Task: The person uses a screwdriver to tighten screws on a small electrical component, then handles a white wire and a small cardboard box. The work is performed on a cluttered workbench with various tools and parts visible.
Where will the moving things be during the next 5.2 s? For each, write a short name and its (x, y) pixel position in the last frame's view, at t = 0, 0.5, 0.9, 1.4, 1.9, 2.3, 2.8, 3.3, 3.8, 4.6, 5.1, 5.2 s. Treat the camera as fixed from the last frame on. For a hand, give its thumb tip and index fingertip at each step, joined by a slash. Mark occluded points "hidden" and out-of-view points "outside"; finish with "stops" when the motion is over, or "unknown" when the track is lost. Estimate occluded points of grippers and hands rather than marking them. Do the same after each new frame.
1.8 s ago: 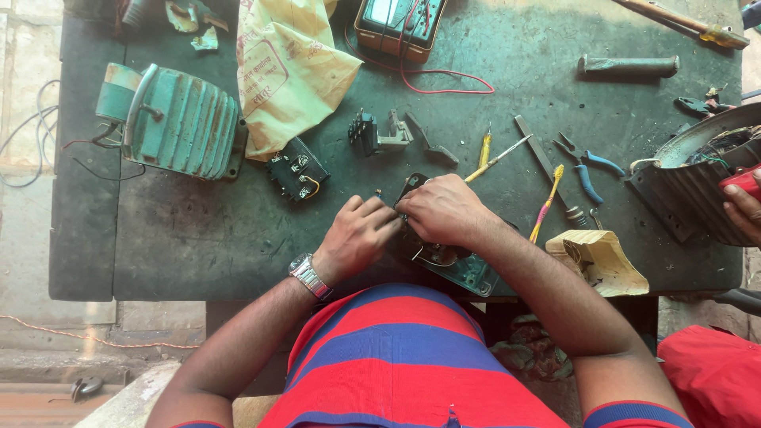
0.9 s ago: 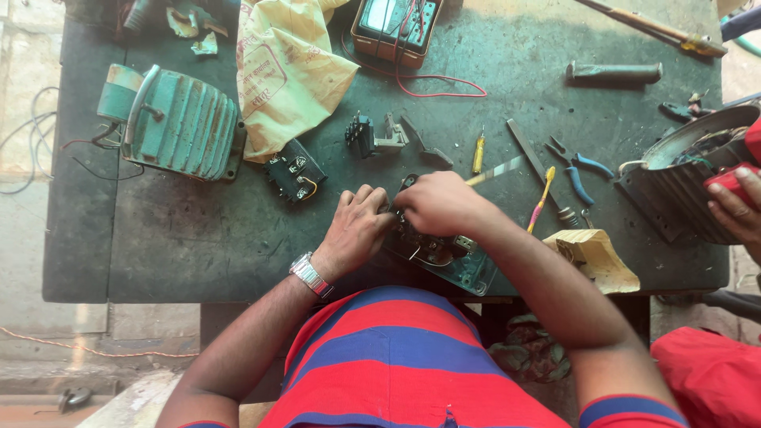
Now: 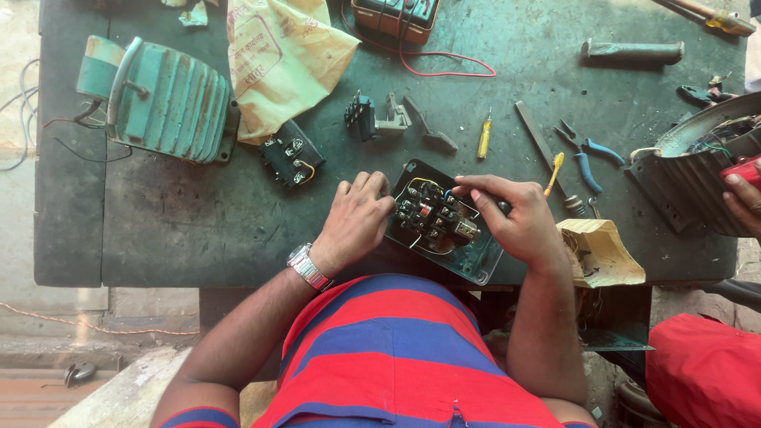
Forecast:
green-handled screwdriver: (485, 200) (484, 209) (488, 214) (490, 216) (492, 219) (498, 219) (544, 248) (430, 219) (407, 220) (427, 243) (420, 244) (419, 245)
right hand: (476, 195)/(461, 176) (475, 204)/(462, 185) (479, 211)/(465, 192) (478, 211)/(466, 193) (483, 212)/(471, 197) (484, 211)/(473, 195) (584, 250)/(589, 238) (504, 218)/(510, 179) (476, 235)/(467, 200) (444, 238)/(448, 199) (442, 216)/(440, 190) (456, 210)/(447, 187)

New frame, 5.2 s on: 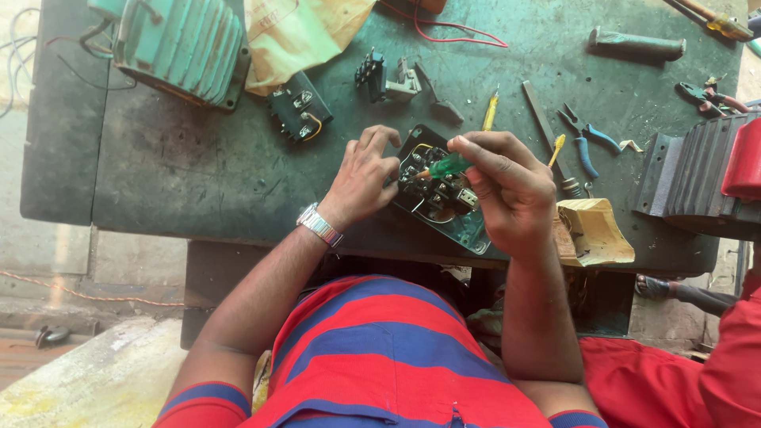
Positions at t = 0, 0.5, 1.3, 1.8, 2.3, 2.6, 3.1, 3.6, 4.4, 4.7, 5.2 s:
green-handled screwdriver: (433, 172) (432, 173) (443, 174) (645, 249) (612, 312) (713, 278) (551, 170) (538, 117) stops
black electrical starter box with wiring: (445, 190) (442, 190) (446, 188) (446, 190) (429, 172) (467, 168) (417, 162) (425, 158) stops
small cream-colored open box: (591, 232) (591, 232) (591, 232) (591, 232) (591, 232) (591, 232) (591, 232) (591, 232) (571, 230) (631, 212) (579, 199)
left hand: (391, 187)/(386, 184) (395, 186)/(389, 183) (394, 202)/(398, 185) (385, 179)/(381, 167) (404, 103)/(402, 99) (469, 197)/(462, 195) (409, 236)/(411, 234) (576, 385)/(545, 408) outside/(693, 427) (582, 159)/(577, 145) (527, 145)/(578, 157)
right hand: (463, 165)/(456, 140) (456, 175)/(460, 146) (468, 177)/(474, 143) (687, 263)/(750, 244) (597, 287)/(607, 263) (628, 304)/(652, 301) (486, 216)/(494, 201) (631, 260)/(636, 250) (598, 233)/(603, 224) (655, 230)/(668, 223) (695, 267)/(698, 264)

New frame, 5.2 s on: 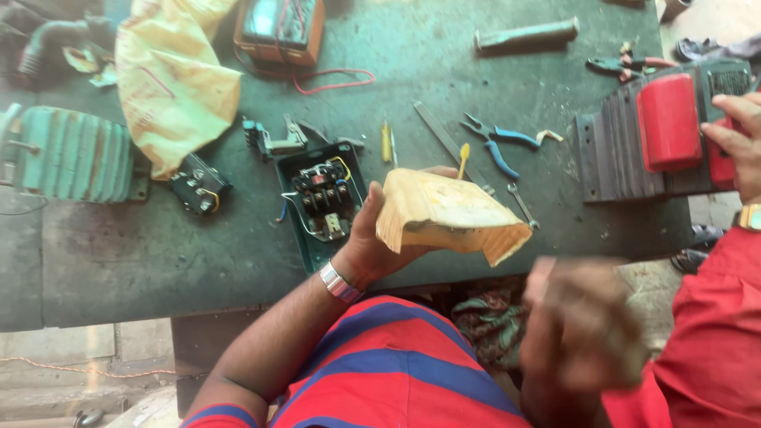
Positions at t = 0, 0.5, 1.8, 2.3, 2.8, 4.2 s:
small cream-colored open box: (449, 218) (441, 212) (421, 205) (410, 199) (406, 218) (394, 218)
left hand: (368, 181)/(455, 172) (350, 191)/(441, 162) (325, 184)/(413, 158) (316, 180)/(403, 155) (308, 202)/(402, 169) (306, 217)/(384, 169)
right hand: (534, 276)/(532, 274) (422, 278)/(439, 229) (418, 267)/(426, 214) (406, 274)/(408, 219) (411, 282)/(414, 233) (378, 286)/(362, 256)

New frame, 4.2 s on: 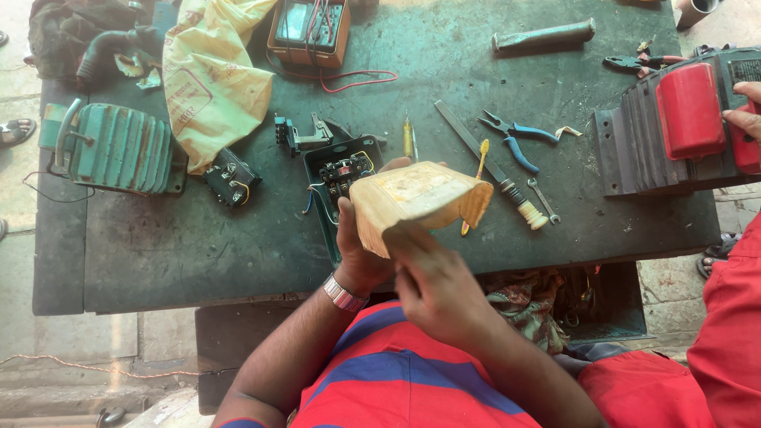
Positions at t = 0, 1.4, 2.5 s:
small cream-colored open box: (417, 204) (409, 191) (526, 240)
left hand: (335, 199)/(407, 159) (340, 185)/(401, 164) (476, 218)/(470, 201)
right hand: (402, 270)/(387, 239) (423, 255)/(418, 211) (589, 233)/(594, 221)

